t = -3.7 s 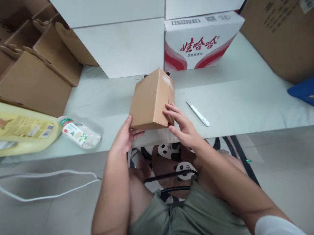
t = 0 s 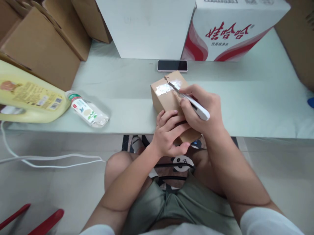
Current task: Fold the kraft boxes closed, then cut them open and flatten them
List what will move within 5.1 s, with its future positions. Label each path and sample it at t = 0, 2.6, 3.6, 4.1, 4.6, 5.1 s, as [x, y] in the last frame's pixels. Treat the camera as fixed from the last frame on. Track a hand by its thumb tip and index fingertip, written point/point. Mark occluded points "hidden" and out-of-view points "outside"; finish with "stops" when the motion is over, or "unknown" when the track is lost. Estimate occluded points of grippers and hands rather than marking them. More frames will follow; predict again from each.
small kraft cardboard box: [173, 103] [164, 93] [165, 103] [174, 123] [180, 135] [165, 94]
white utility knife: [191, 102] [208, 95] stops
left hand: [189, 143]/[193, 126] [136, 102]/[133, 94] unknown
right hand: [184, 102]/[179, 98] [182, 111]/[188, 99] [221, 97]/[217, 106] [211, 98]/[211, 96] [200, 106]/[210, 111] [219, 91]/[202, 98]

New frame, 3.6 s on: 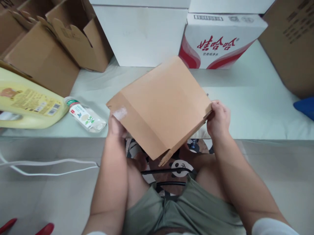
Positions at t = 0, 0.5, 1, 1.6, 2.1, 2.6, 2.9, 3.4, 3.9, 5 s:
small kraft cardboard box: [161, 108] [170, 127] [175, 138] [162, 99] [192, 89] [313, 34] [257, 44] stops
small kraft cardboard box: [81, 36] [81, 36] [81, 36] [81, 36] [81, 36] [81, 36] [81, 36] [81, 36] [75, 36] [151, 102]
right hand: [213, 101]/[210, 110] [204, 102]/[204, 101] [194, 110]/[204, 114] [211, 95]/[196, 102] [217, 112]/[215, 115] [283, 79]/[292, 81] [211, 97]/[212, 93] [121, 81]/[114, 77] [80, 50]/[78, 51] [178, 123]/[173, 104]

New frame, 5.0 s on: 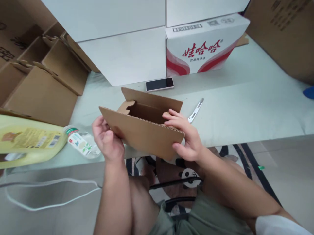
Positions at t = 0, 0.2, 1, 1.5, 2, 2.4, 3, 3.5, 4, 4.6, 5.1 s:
small kraft cardboard box: [142, 124] [150, 129] [155, 135] [146, 128] [137, 102] [160, 108] [153, 121] [154, 122] [151, 121] [137, 111] [144, 116]
left hand: [112, 129]/[105, 118] [108, 137]/[108, 136] [127, 135]/[105, 124] [110, 135]/[114, 128] [116, 123]/[130, 122] [139, 124]/[150, 128] [167, 154]/[152, 127] [162, 146]/[160, 128] [165, 148]/[159, 134] [131, 135]/[122, 124] [102, 129]/[122, 123]
right hand: [170, 146]/[163, 125] [176, 142]/[171, 141] [183, 129]/[183, 103] [191, 122]/[184, 111] [170, 139]/[168, 108] [181, 132]/[176, 112] [167, 148]/[160, 127] [167, 145]/[167, 128] [175, 143]/[166, 131] [172, 125]/[167, 113] [159, 177]/[148, 152]

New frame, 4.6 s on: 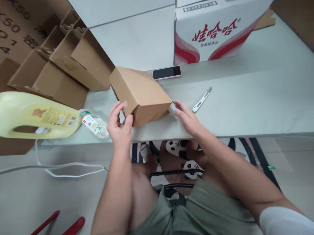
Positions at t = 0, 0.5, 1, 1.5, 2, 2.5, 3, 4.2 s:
small kraft cardboard box: [140, 95] [148, 99] [159, 90] [144, 85] [158, 89] [155, 99] [158, 99] [164, 100]
left hand: [134, 116]/[126, 106] [108, 108]/[127, 107] unknown
right hand: [173, 109]/[170, 99] [157, 151]/[147, 126] [173, 130]/[170, 108] [186, 103]/[176, 96] [179, 102]/[169, 106] unknown

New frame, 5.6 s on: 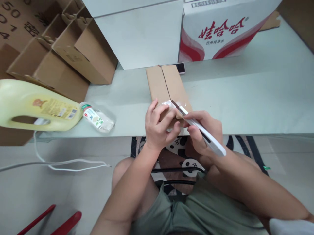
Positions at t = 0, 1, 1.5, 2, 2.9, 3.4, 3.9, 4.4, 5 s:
white utility knife: [200, 129] [181, 135] [185, 138] [183, 142] [183, 139] [177, 134] [179, 134] [177, 133] [182, 136]
left hand: [179, 123]/[177, 111] [171, 117]/[172, 115] [166, 115]/[171, 113] [164, 116]/[170, 114] [164, 117]/[170, 113] [164, 116]/[170, 113] [167, 116]/[171, 113] [165, 116]/[171, 113] [165, 118]/[168, 112]
right hand: [187, 125]/[183, 120] [177, 129]/[174, 130] [179, 132]/[177, 135] [178, 134]/[174, 136] [176, 133]/[171, 131] [173, 129]/[172, 130] [172, 129]/[171, 128] [170, 127]/[169, 128] [174, 129]/[172, 129]

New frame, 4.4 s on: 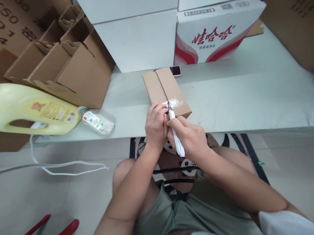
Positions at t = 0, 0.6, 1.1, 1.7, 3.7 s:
white utility knife: [176, 131] [180, 133] [191, 136] [182, 133] [206, 99]
left hand: [164, 115]/[169, 112] [164, 117]/[167, 111] [157, 115]/[148, 108] [163, 117]/[157, 109] unknown
right hand: [169, 126]/[168, 126] [173, 126]/[170, 127] [180, 134]/[175, 135] [174, 129]/[169, 128] [183, 117]/[180, 105]

